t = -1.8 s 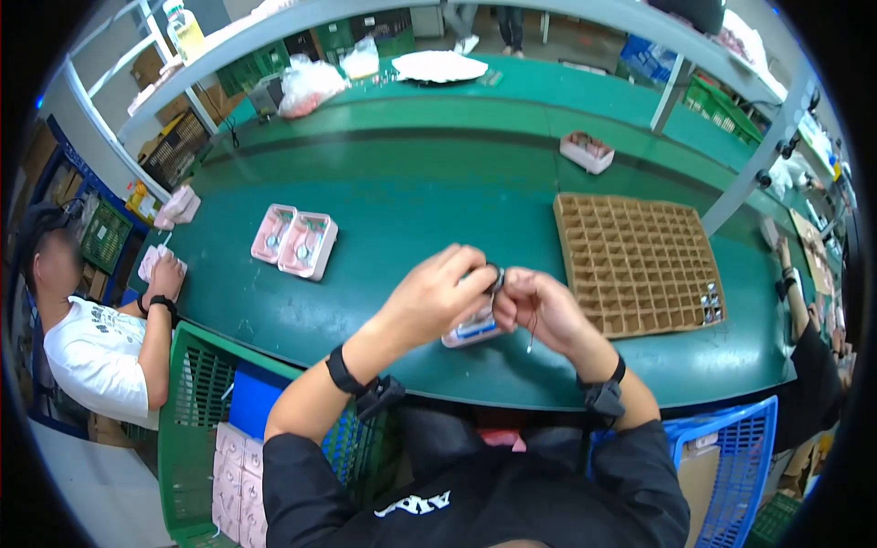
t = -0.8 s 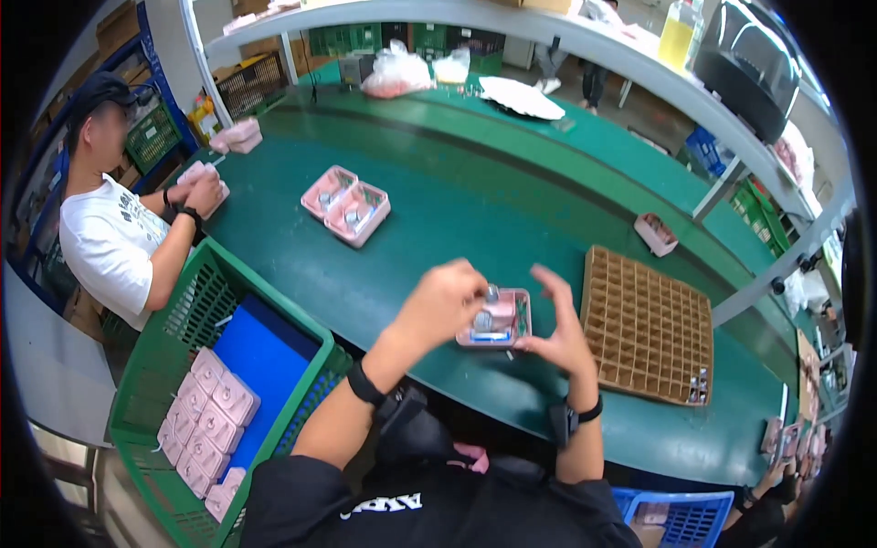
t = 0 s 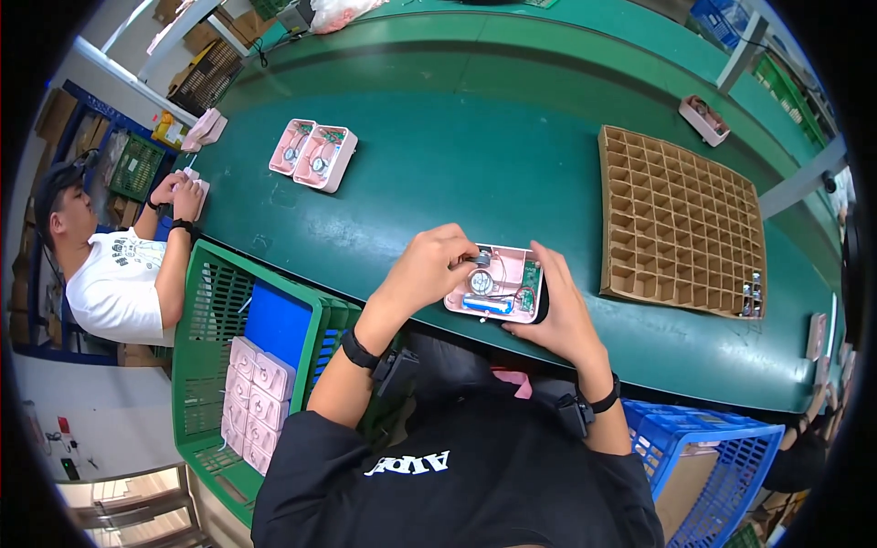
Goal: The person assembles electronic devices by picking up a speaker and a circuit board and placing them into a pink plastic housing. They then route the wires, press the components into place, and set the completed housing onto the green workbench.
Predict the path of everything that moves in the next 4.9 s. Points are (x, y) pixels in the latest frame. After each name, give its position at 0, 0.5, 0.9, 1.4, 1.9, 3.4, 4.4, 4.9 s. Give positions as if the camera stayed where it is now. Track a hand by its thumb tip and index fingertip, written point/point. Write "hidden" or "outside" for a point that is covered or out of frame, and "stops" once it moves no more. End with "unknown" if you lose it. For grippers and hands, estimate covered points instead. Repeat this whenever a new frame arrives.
pink plastic housing with electronics: (495, 284) (492, 283) (453, 289) (408, 290) (399, 292) (386, 298) (412, 288) (407, 280)
small black wired speaker: (482, 258) (479, 259) (435, 268) (400, 267) (375, 271) (377, 275) (378, 264) (372, 260)
left hand: (472, 264)/(472, 254) (474, 265)/(476, 255) (470, 267)/(475, 253) (475, 270)/(481, 253) (468, 262)/(471, 243) (470, 261)/(471, 248) (503, 323)/(510, 300) (497, 320)/(495, 308)
right hand: (511, 324)/(535, 242) (512, 326)/(532, 243) (496, 328)/(479, 305) (509, 274)/(506, 268) (483, 260)/(480, 250) (488, 246)/(485, 237) (528, 247)/(525, 233) (535, 292)/(518, 284)

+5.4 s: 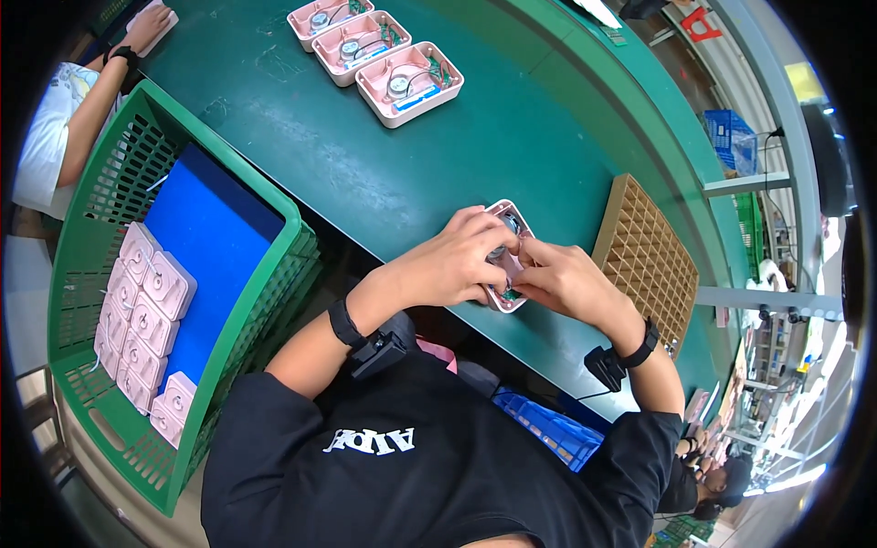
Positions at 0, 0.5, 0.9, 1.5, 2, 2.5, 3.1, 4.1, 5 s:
pink plastic housing with electronics: (503, 256) (502, 256) (506, 259) (595, 283) (719, 233) stops
pink plastic housing with electronics: (410, 84) (410, 84) (410, 84) (422, 83) (456, 151) (527, 253) (560, 264) (532, 260) (522, 253)
small black wired speaker: (510, 223) (503, 223) (508, 227) (621, 164) (676, 134) stops
small black wired speaker: hidden hidden hidden hidden hidden (664, 353) (549, 249) (499, 227) (494, 220)
left hand: (491, 303)/(494, 289) (491, 302)/(492, 288) (489, 304)/(491, 290) (416, 146)/(412, 107) (415, 183)/(414, 172) (460, 274)/(467, 266) (518, 275)/(531, 261) (488, 231)/(490, 220) (485, 225)/(485, 216)
right hand: (521, 291)/(522, 280) (520, 293)/(522, 283) (517, 294)/(516, 288) (484, 273)/(486, 259) (679, 301)/(688, 302) (669, 337)/(664, 346) (583, 261)/(574, 273) (566, 258)/(570, 246) (487, 291)/(547, 215)

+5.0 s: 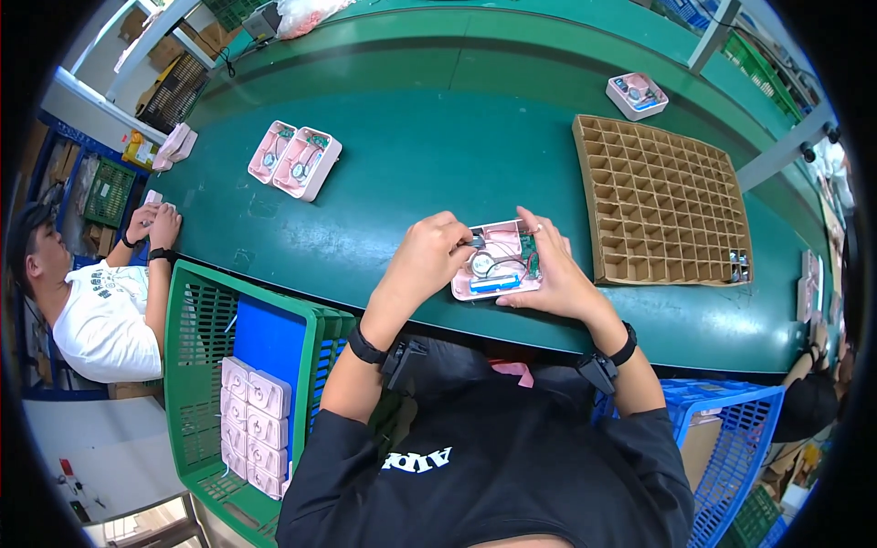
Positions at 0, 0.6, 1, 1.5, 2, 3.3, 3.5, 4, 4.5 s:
pink plastic housing with electronics: (496, 260) (476, 290) (447, 292) (423, 274) (401, 275) (394, 296) (386, 314) (492, 77) (520, 42)
pink plastic housing with electronics: (307, 163) (307, 163) (307, 163) (307, 163) (307, 163) (307, 163) (307, 163) (314, 165) (438, 218)
small black wired speaker: (476, 240) (475, 244) (473, 237) (474, 229) (475, 230) (484, 223) (481, 229) hidden hidden
left hand: (470, 249)/(465, 241) (462, 253)/(459, 238) (476, 298)/(473, 237) (505, 318)/(518, 276) (494, 306)/(492, 293) (486, 288)/(490, 280) (404, 213)/(397, 203) (338, 185)/(319, 174) (436, 257)/(435, 253)
right hand: (501, 305)/(520, 207) (510, 306)/(518, 222) (515, 233)/(504, 224) (511, 251)/(498, 242) (519, 277)/(512, 268) (517, 276)/(509, 273) (518, 301)/(495, 289) (495, 146)/(492, 131) (730, 264)/(738, 259)

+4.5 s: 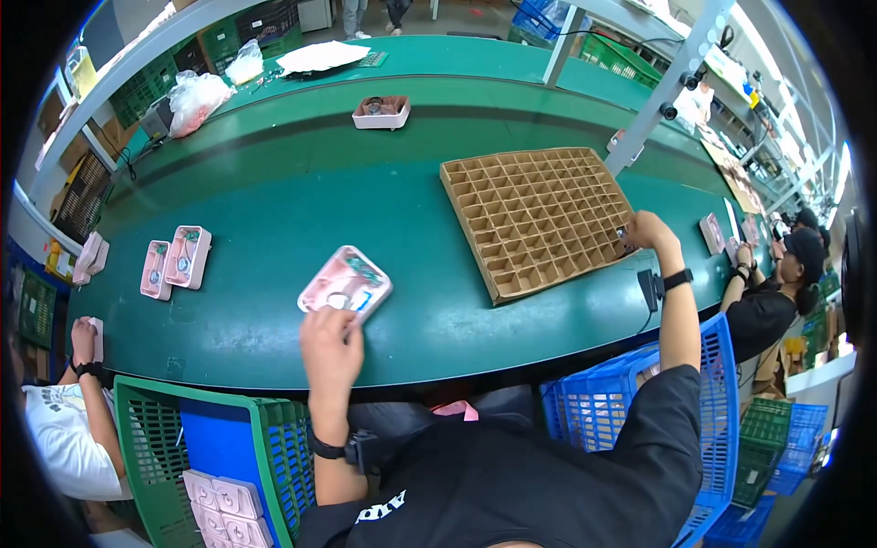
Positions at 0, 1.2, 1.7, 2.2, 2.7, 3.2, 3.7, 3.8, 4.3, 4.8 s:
pink plastic housing with electronics: (345, 288) (415, 309) stops
small black wired speaker: (622, 236) (542, 187) (387, 320) (408, 303) (393, 293) (395, 299) (396, 297) (396, 297) (397, 298) hidden
left hand: (353, 323)/(351, 320) (407, 345)/(404, 335) (386, 336)/(372, 327) (400, 314)/(396, 299) (388, 303)/(384, 292) (391, 307)/(387, 300) (390, 307)/(386, 297) (389, 308)/(386, 300) (387, 306)/(388, 301) (448, 349)/(449, 315)
right hand: (626, 242)/(632, 235) (572, 186)/(569, 193) (419, 308)/(420, 318) (441, 294)/(437, 301) (449, 309)/(452, 263) unknown

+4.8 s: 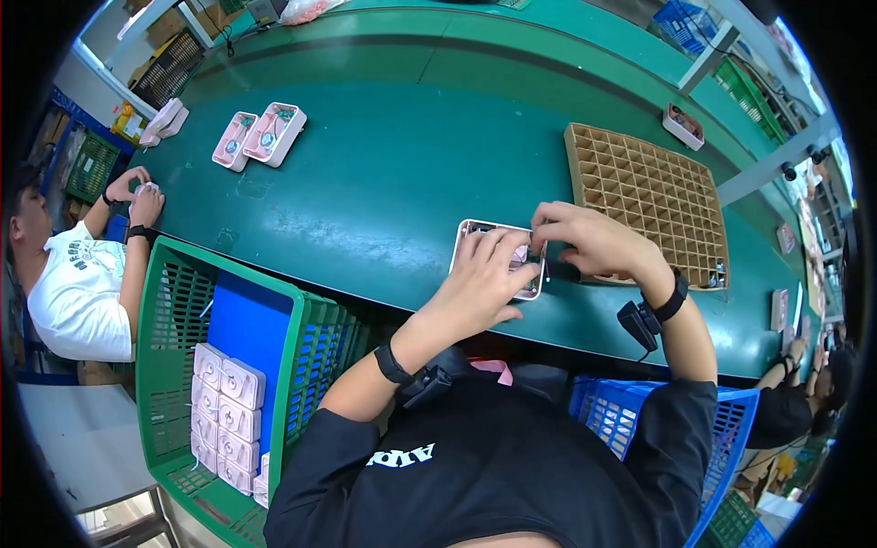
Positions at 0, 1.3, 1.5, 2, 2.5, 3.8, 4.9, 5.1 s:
pink plastic housing with electronics: (497, 259) (466, 246) (467, 249) (467, 243) (456, 237) (523, 74) stops
pink plastic housing with electronics: (274, 133) (274, 133) (274, 133) (274, 133) (274, 133) (297, 147) (431, 176) (433, 177)
small black wired speaker: hidden hidden hidden hidden hidden (683, 214) (626, 174) (610, 164)
left hand: (518, 308)/(534, 275) (477, 290)/(481, 279) (478, 292)/(481, 280) (479, 285)/(482, 276) outside/(436, 540) (327, 159)/(306, 149) (463, 232)/(459, 207) (481, 232)/(477, 199)
right hand: (558, 256)/(544, 248) (507, 271)/(504, 264) (511, 273)/(506, 268) (504, 271)/(504, 266) (478, 271)/(452, 212) (678, 224)/(687, 223) (708, 175)/(704, 170) (629, 158)/(618, 153)

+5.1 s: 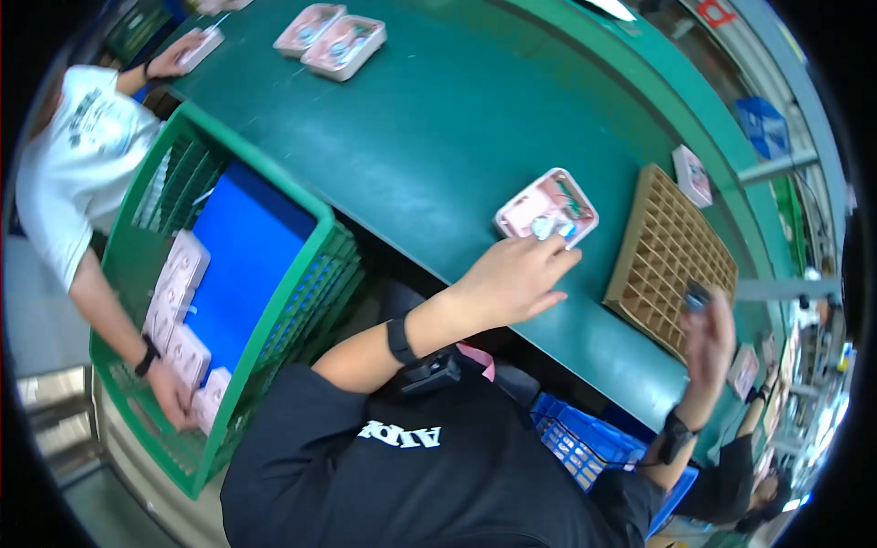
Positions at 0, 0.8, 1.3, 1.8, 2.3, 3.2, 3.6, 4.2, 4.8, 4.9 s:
pink plastic housing with electronics: (547, 212) (560, 209) (552, 225) (523, 247) (521, 253) (523, 252) (521, 248) (520, 244) (510, 240) (508, 241)
small black wired speaker: (696, 296) (538, 250) (536, 227) (511, 216) (514, 226) (513, 224) (524, 220) (518, 214) stops
left hand: (555, 295)/(574, 262) (528, 265)/(539, 236) (525, 234)/(523, 223) (502, 222)/(497, 210) (504, 232)/(504, 222) (502, 230)/(504, 221) (510, 228)/(514, 219) (517, 296)/(541, 270) (501, 293)/(513, 277) (502, 293)/(513, 276)
right hand: (715, 304)/(709, 291) (547, 264)/(549, 235) (561, 245)/(548, 185) (526, 291)/(547, 213) (512, 298)/(551, 219) (524, 292)/(540, 224) (535, 268)/(530, 256) (569, 244)/(564, 224) (538, 271)/(537, 265) (537, 273)/(534, 265)

